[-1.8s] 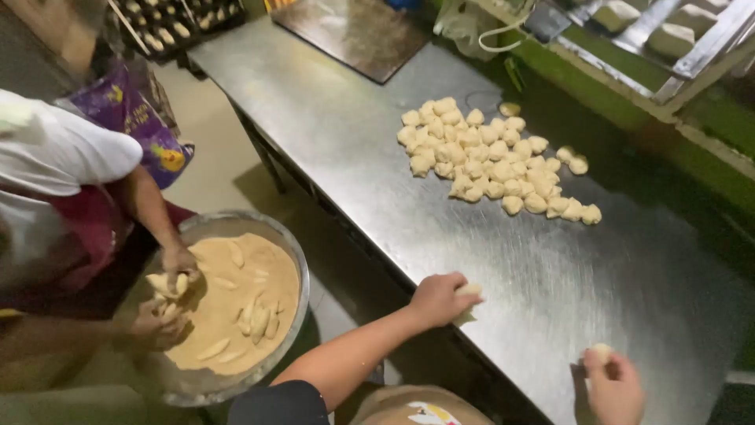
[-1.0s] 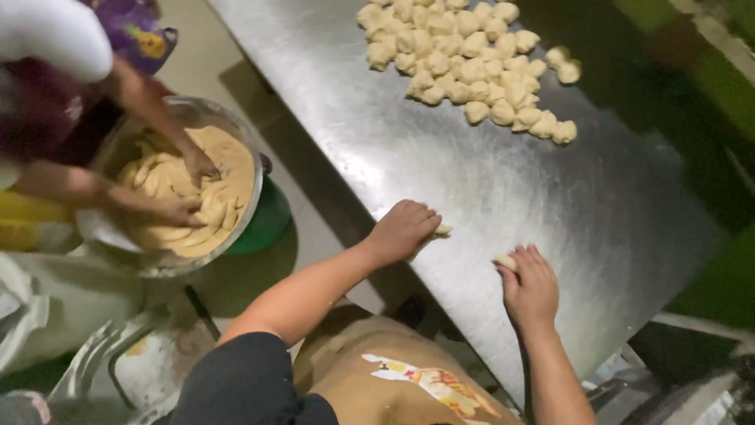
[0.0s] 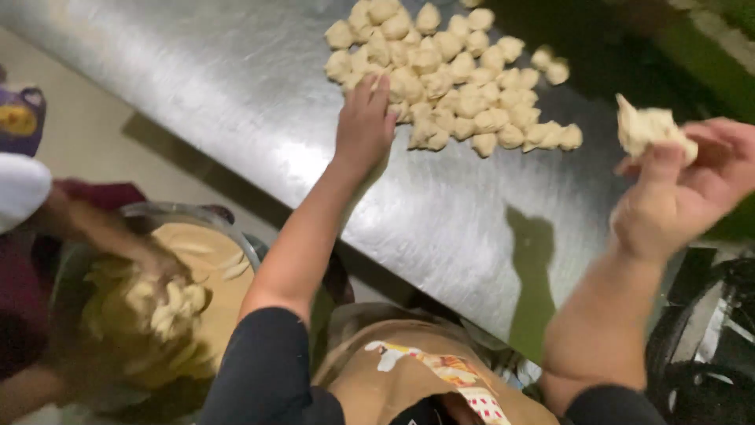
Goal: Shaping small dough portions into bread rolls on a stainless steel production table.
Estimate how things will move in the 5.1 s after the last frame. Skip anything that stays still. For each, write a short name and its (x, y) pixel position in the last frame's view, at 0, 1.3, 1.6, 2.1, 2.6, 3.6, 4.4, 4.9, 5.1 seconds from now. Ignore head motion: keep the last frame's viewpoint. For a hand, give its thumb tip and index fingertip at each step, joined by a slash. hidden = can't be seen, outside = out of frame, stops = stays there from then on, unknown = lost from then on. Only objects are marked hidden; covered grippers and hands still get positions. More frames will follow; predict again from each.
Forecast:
small dough piece: (652, 132) hidden hidden (546, 241) (557, 279) (329, 278) (218, 263) (218, 263) hidden
small dough piece: (363, 87) hidden hidden (428, 223) (438, 256) (325, 290) (212, 268) (212, 268) hidden
small dough piece: hidden hidden hidden hidden hidden (504, 151) (700, 278) (737, 319) outside
small dough piece: hidden hidden hidden hidden hidden (448, 145) (462, 154) (532, 291) (454, 237)
left hand: (391, 123)/(383, 95) (466, 206)/(440, 214) (464, 225)/(445, 214) (458, 211)/(437, 181) (464, 269)/(459, 238) (376, 288)/(354, 268) (464, 180)/(469, 173) (532, 286)/(531, 279) (455, 236)/(451, 231)
right hand: (669, 142)/(694, 129) (551, 217)/(562, 231) (554, 212)/(570, 211) (567, 222)/(583, 206) (598, 293)/(613, 277) (469, 222)/(477, 196) (665, 293)/(701, 284) (752, 305)/outside outside

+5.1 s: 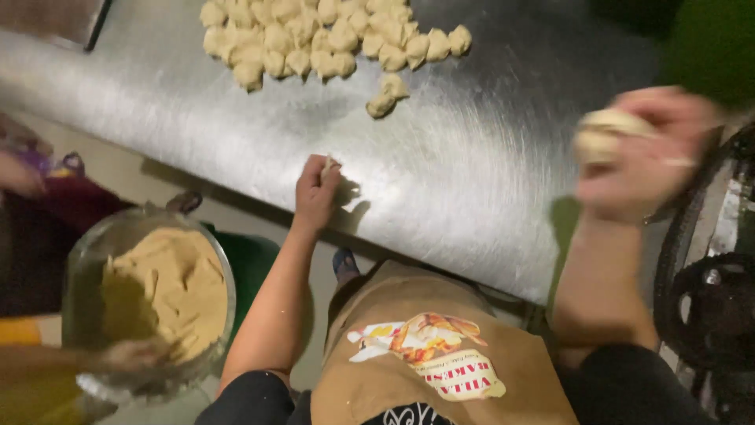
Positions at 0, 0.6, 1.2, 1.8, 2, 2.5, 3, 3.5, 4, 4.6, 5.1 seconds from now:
small dough piece: (608, 133) (448, 165) (460, 176) (457, 188) (456, 192) (482, 190) (496, 147) (325, 218) (192, 272) stops
small dough piece: (332, 165) hidden hidden hidden hidden (366, 175) (375, 190) (382, 202) (191, 276) stops
small dough piece: (393, 86) (393, 86) (393, 86) (393, 86) (393, 86) (393, 86) (393, 86) (393, 86) (396, 108) (436, 157) (455, 155)
small dough piece: (380, 105) (380, 105) (380, 105) (380, 105) (380, 105) (380, 105) (380, 105) (380, 105) (387, 128) hidden hidden
left hand: (338, 165)/(337, 162) (332, 182)/(320, 142) (337, 119)/(325, 133) (343, 154)/(318, 147) (350, 184)/(325, 156) (323, 193)/(324, 200) (373, 115)/(339, 88) (373, 213)/(357, 198) (317, 188)/(274, 167) (348, 148)/(321, 154) (361, 114)/(360, 123)
right hand: (609, 126)/(629, 116) (425, 165)/(447, 126) (412, 122)/(446, 139) (440, 156)/(459, 153) (462, 182)/(468, 158) (491, 187)/(494, 178) (499, 107)/(506, 88) (441, 194)/(431, 197) (389, 106)/(408, 97) (435, 127)/(440, 114) (433, 111)/(461, 125)

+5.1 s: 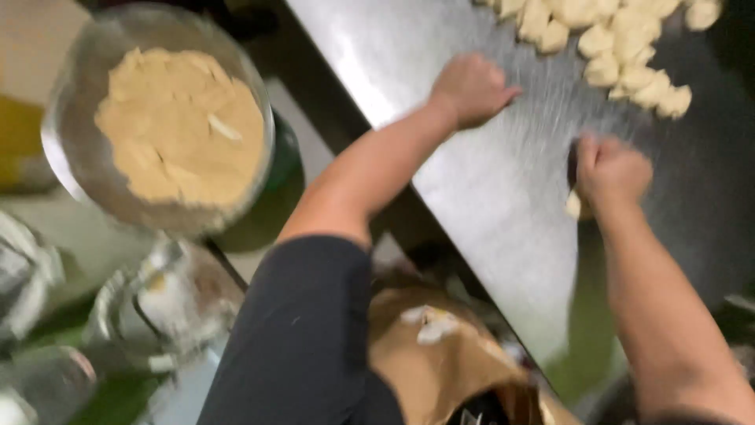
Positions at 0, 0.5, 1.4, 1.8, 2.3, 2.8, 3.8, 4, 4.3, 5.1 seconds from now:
small dough piece: (573, 204) (560, 225) (571, 255) (599, 231) (313, 165) (206, 88) hidden hidden hidden hidden
small dough piece: hidden hidden (496, 178) (536, 168) (306, 172) (201, 92) hidden hidden hidden hidden
small dough piece: hidden hidden hidden hidden (551, 23) (497, 107) hidden hidden hidden (441, 176)
small dough piece: hidden hidden hidden hidden (569, 38) (510, 125) (554, 201) (554, 208) (554, 217) (554, 240)
left hand: (523, 105)/(508, 109) (436, 195)/(439, 150) (482, 192)/(488, 150) (526, 174)/(516, 131) (333, 182)/(299, 152) (503, 120)/(518, 63) (492, 85)/(462, 92) (496, 92)/(460, 98) (469, 123)/(456, 98) (451, 174)/(458, 130)
right hand: (582, 148)/(593, 177) (530, 239)/(578, 216) (575, 253)/(597, 235) (573, 218)/(611, 196) (506, 104)/(515, 78) (495, 127)/(532, 88) (563, 132)/(561, 168) (565, 140)/(559, 173) (547, 167)/(577, 162) (570, 255)/(602, 246)

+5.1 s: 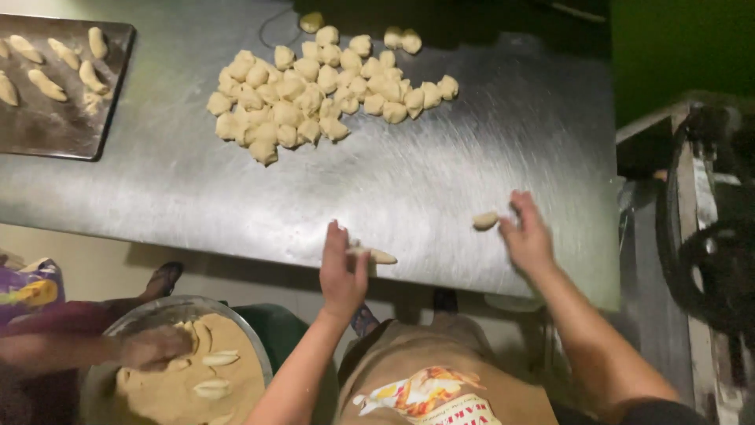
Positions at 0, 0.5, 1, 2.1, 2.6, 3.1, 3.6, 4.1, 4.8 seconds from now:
small dough piece: (375, 255) (393, 253) (236, 360) (221, 365) stops
small dough piece: (486, 220) (451, 216) (241, 350) (235, 365) stops
small dough piece: (334, 129) (334, 129) (333, 136) (418, 207) (420, 208) (422, 210) (465, 200) (448, 217) outside
small dough piece: hidden hidden hidden (334, 233) (331, 235) (329, 237) (384, 237) (402, 239) outside
left hand: (371, 254)/(348, 227) (420, 255)/(391, 228) (247, 336)/(202, 325) (338, 176)/(317, 189) (348, 231)/(316, 210) (360, 235)/(331, 223) (392, 203)/(359, 188) (402, 262)/(383, 257) (317, 151)/(299, 130)
right hand: (496, 224)/(506, 199) (454, 229)/(454, 198) (332, 151)/(319, 135) (362, 175)/(387, 165) (397, 222)/(410, 187) (418, 226)/(423, 192) (456, 172)/(462, 141) (446, 235)/(443, 232) (399, 150)/(399, 143)

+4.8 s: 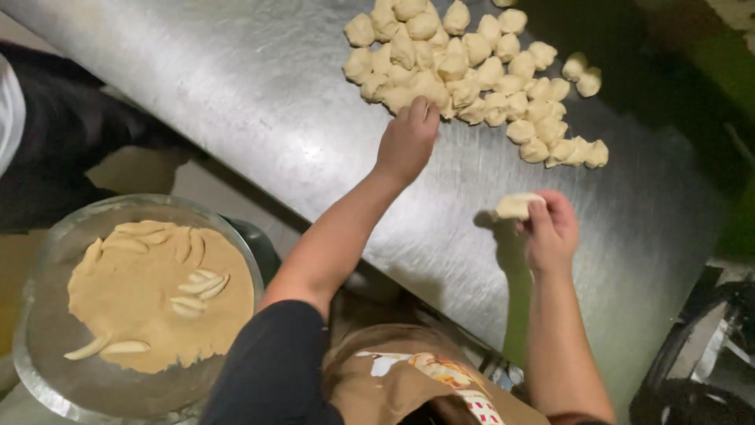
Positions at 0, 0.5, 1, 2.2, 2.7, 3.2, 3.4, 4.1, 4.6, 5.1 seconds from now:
small dough piece: (516, 207) hidden hidden (536, 274) (533, 266) (165, 333) stops
small dough piece: (421, 100) hidden hidden hidden (418, 243) (153, 337) stops
small dough piece: hidden hidden hidden hidden hidden (435, 75) (533, 160) hidden hidden (535, 229)
small dough piece: hidden hidden hidden hidden hidden (425, 105) (416, 88) hidden hidden (463, 230)
left hand: (436, 141)/(436, 110) (431, 203)/(400, 204) (422, 181)/(399, 195) (499, 245)/(471, 203) (493, 292)/(472, 269) (334, 232)/(299, 212) (421, 125)/(425, 103) (495, 241)/(459, 229) (477, 217)/(455, 216) (496, 242)/(478, 200)
right hand: (534, 199)/(538, 191) (505, 215)/(516, 175) (478, 184)/(495, 200) (545, 252)/(565, 226) (516, 284)/(518, 272) (488, 94)/(489, 89) (584, 180)/(602, 172) (535, 261)/(546, 232) (545, 238)/(562, 235) (573, 238)/(590, 221)

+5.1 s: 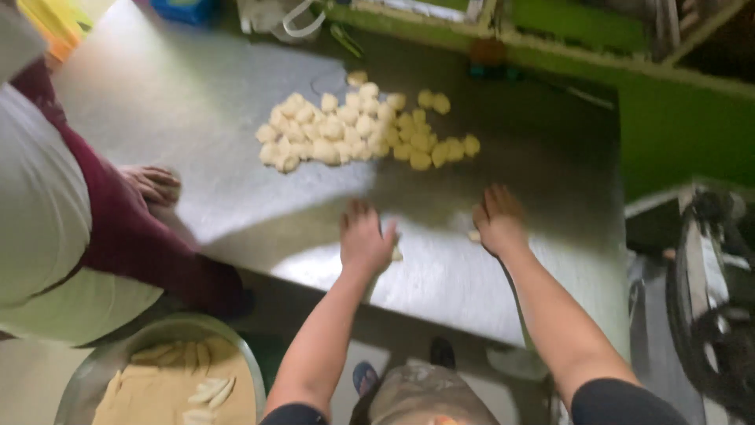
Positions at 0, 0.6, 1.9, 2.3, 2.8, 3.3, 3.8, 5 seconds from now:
small dough piece: (474, 236) (471, 296) outside stops
small dough piece: (395, 254) (418, 302) outside stops
small dough piece: hidden hidden (397, 209) (405, 217) (413, 225) (414, 248) (410, 237) (348, 263)
small dough piece: hidden hidden (278, 165) (292, 207) (311, 263) (331, 261) (351, 258) (341, 268)
left hand: (402, 245)/(378, 220) (434, 279)/(418, 253) (288, 172)/(290, 175) (322, 242)/(305, 250) (322, 204)/(305, 217) (343, 258)/(310, 244) (365, 257)/(335, 245) (347, 268)/(324, 257)
right hand: (475, 221)/(483, 203) (488, 277)/(494, 252) (395, 209)/(399, 193) (396, 208)/(396, 190) (367, 191)/(391, 191) (412, 249)/(408, 225) (405, 250)/(407, 221) (365, 263)/(358, 249)

